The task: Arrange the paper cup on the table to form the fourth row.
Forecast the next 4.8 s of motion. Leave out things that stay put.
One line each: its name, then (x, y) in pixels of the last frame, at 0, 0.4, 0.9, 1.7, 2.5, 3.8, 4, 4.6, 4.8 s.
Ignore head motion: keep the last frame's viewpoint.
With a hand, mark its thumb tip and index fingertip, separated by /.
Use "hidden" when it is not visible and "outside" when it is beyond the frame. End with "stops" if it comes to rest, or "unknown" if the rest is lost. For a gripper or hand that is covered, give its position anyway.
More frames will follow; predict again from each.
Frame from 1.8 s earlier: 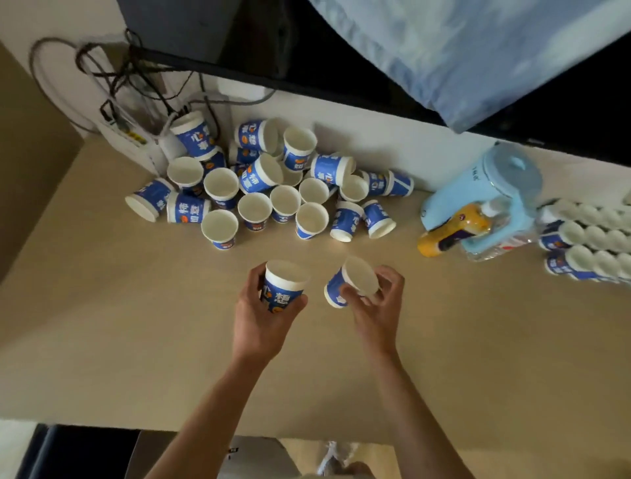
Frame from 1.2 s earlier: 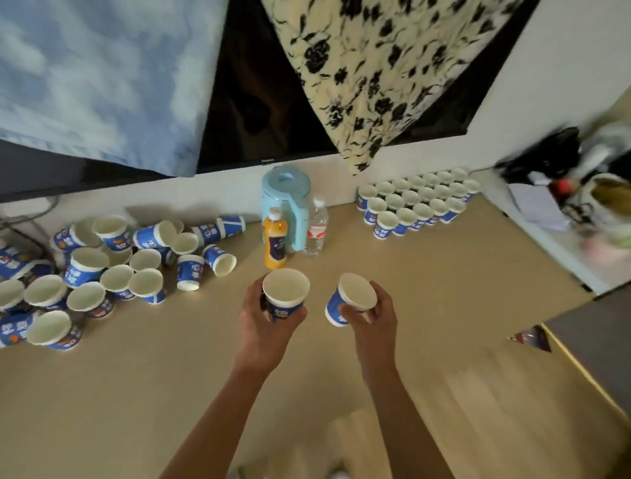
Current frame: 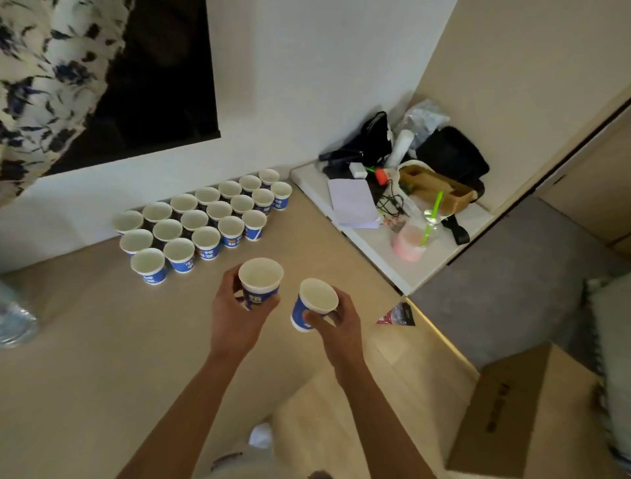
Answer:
blue and white paper cup: (260, 281) (270, 246) (276, 234) (278, 232) (307, 200) (294, 209) stops
blue and white paper cup: (314, 303) (310, 243) (290, 214) (277, 216) stops
left hand: (278, 298)/(252, 267) (288, 257)/(260, 235) (294, 238)/(266, 226) (296, 238)/(267, 226) (311, 218)/(280, 203) (295, 238)/(267, 233) (287, 241)/(260, 239) (115, 452)/(74, 462) outside
right hand: (304, 316)/(323, 290) (304, 257)/(314, 238) (287, 227)/(290, 213) (278, 229)/(282, 210) (305, 215)/(307, 197) (304, 233)/(313, 214) (302, 248)/(308, 229) (154, 394)/(150, 352) outside/(71, 453)

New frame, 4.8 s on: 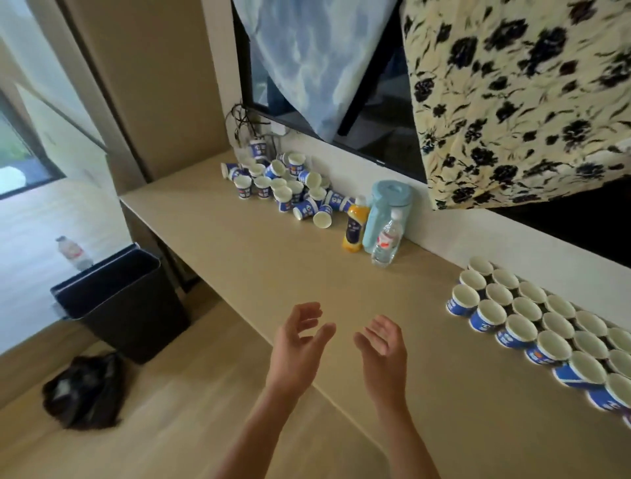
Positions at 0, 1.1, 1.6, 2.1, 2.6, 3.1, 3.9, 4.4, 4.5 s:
blue and white paper cup: (283, 195) (283, 195) (283, 195) (284, 194) (260, 186) (292, 208) (414, 364) (451, 334) (451, 330)
blue and white paper cup: (284, 203) (284, 203) (284, 203) (282, 201) (255, 191) (282, 212) (362, 302) (409, 277) (409, 278)
left hand: (331, 321)/(322, 307) (249, 192)/(247, 187) (238, 188)/(238, 185) (231, 184)/(234, 186) (259, 200)/(263, 180) (285, 224)/(299, 207) (363, 331)/(370, 295) (414, 301)/(415, 276) (413, 302)/(414, 277)
right hand: (354, 333)/(374, 317) (267, 207)/(284, 200) (268, 191)/(297, 185) (274, 196)/(297, 196) (249, 182)/(271, 191) (281, 204)/(304, 213) (402, 359)/(442, 374) (437, 332)/(465, 341) (436, 327)/(465, 334)

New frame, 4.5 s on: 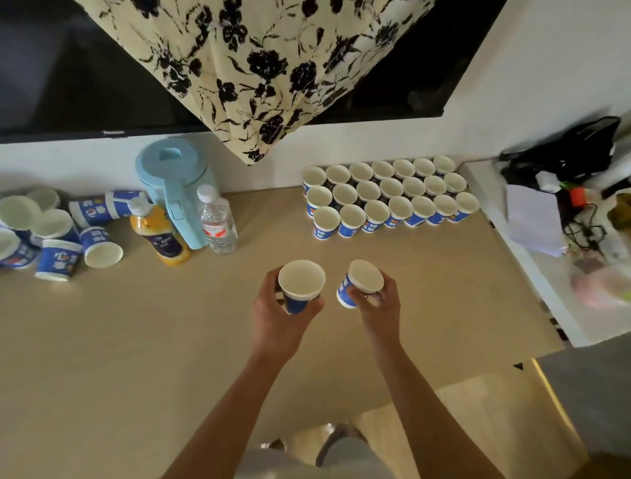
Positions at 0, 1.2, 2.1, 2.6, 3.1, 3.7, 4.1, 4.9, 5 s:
blue and white paper cup: (360, 282) (331, 248) stops
blue and white paper cup: (301, 285) (325, 252) (383, 248) (365, 245) stops
left hand: (321, 301)/(299, 271) (343, 263)/(315, 242) (381, 278)/(346, 251) (358, 288)/(327, 269) (339, 289)/(314, 274) (14, 408)/outside unknown
right hand: (346, 290)/(369, 273) (335, 274)/(351, 247) (371, 267)/(380, 244) (355, 264)/(366, 245) (363, 301)/(376, 279) (39, 364)/(24, 291) unknown

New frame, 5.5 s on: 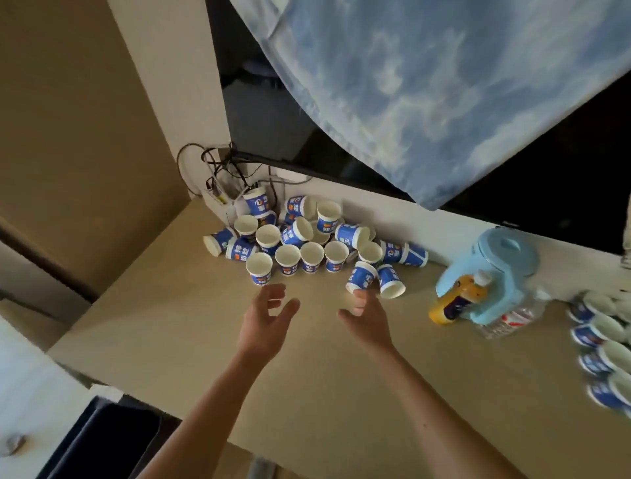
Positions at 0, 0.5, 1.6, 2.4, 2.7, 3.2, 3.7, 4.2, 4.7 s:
blue and white paper cup: (361, 278) (359, 277) (328, 296) (304, 288) (296, 287) (331, 302) (445, 395) outside outside
blue and white paper cup: (389, 281) (389, 281) (389, 281) (389, 281) (388, 284) (383, 327) (492, 431) outside outside
left hand: (299, 301)/(287, 290) (289, 304)/(287, 297) (316, 305)/(302, 291) (317, 299)/(307, 282) (309, 297)/(300, 280) (342, 320)/(336, 294) (458, 429)/(454, 378) outside outside
right hand: (336, 312)/(352, 292) (346, 277)/(371, 285) (315, 313)/(346, 299) (370, 287)/(410, 282) (377, 291)/(402, 291) (379, 334)/(399, 313) (489, 452)/(512, 409) outside outside

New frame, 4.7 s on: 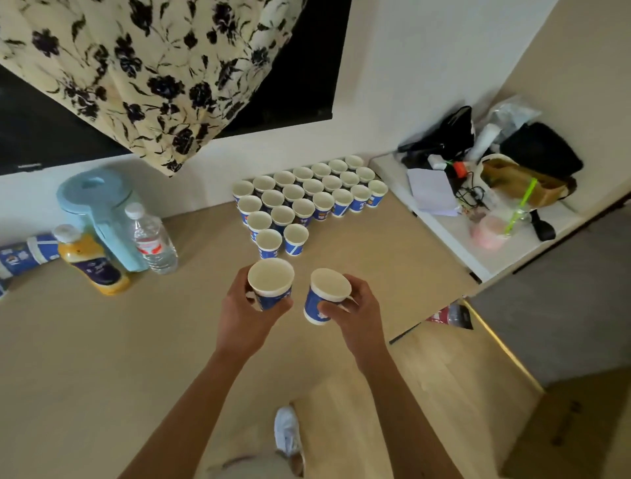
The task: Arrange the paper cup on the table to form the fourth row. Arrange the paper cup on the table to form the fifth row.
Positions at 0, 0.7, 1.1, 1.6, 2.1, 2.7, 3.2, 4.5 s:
blue and white paper cup: (271, 282) (305, 243) (315, 234) (315, 233) (316, 234) (348, 222) (351, 215) (340, 213)
blue and white paper cup: (325, 294) (346, 231) (334, 217) (321, 222) stops
left hand: (291, 300)/(269, 268) (324, 252)/(298, 234) (334, 237)/(306, 226) (334, 235)/(305, 225) (334, 238)/(307, 225) (363, 229)/(339, 214) (364, 238)/(338, 222) (320, 245)/(301, 239)
right hand: (321, 311)/(337, 282) (341, 248)/(350, 232) (328, 234)/(333, 216) (318, 241)/(320, 221) (317, 243)/(319, 220) (362, 224)/(344, 216) (350, 224)/(351, 210) (337, 254)/(339, 235)

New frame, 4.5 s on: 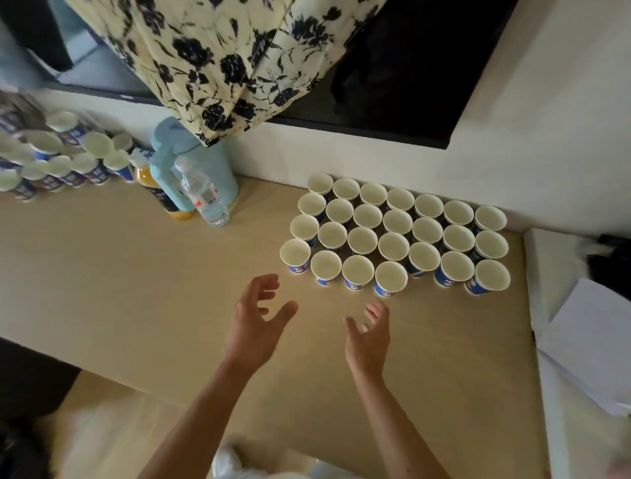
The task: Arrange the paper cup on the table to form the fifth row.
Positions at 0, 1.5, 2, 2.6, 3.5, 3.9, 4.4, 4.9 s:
blue and white paper cup: (14, 184) (14, 184) (14, 184) (12, 181) outside outside outside outside
blue and white paper cup: (42, 144) (42, 144) (42, 144) (42, 144) (42, 144) (46, 147) outside outside
left hand: (294, 304)/(280, 282) outside outside outside outside outside outside outside
right hand: (346, 321)/(370, 302) outside outside (8, 187)/(13, 181) (22, 152)/(39, 144) (45, 156)/(53, 153) outside/(4, 140) outside/(18, 209)

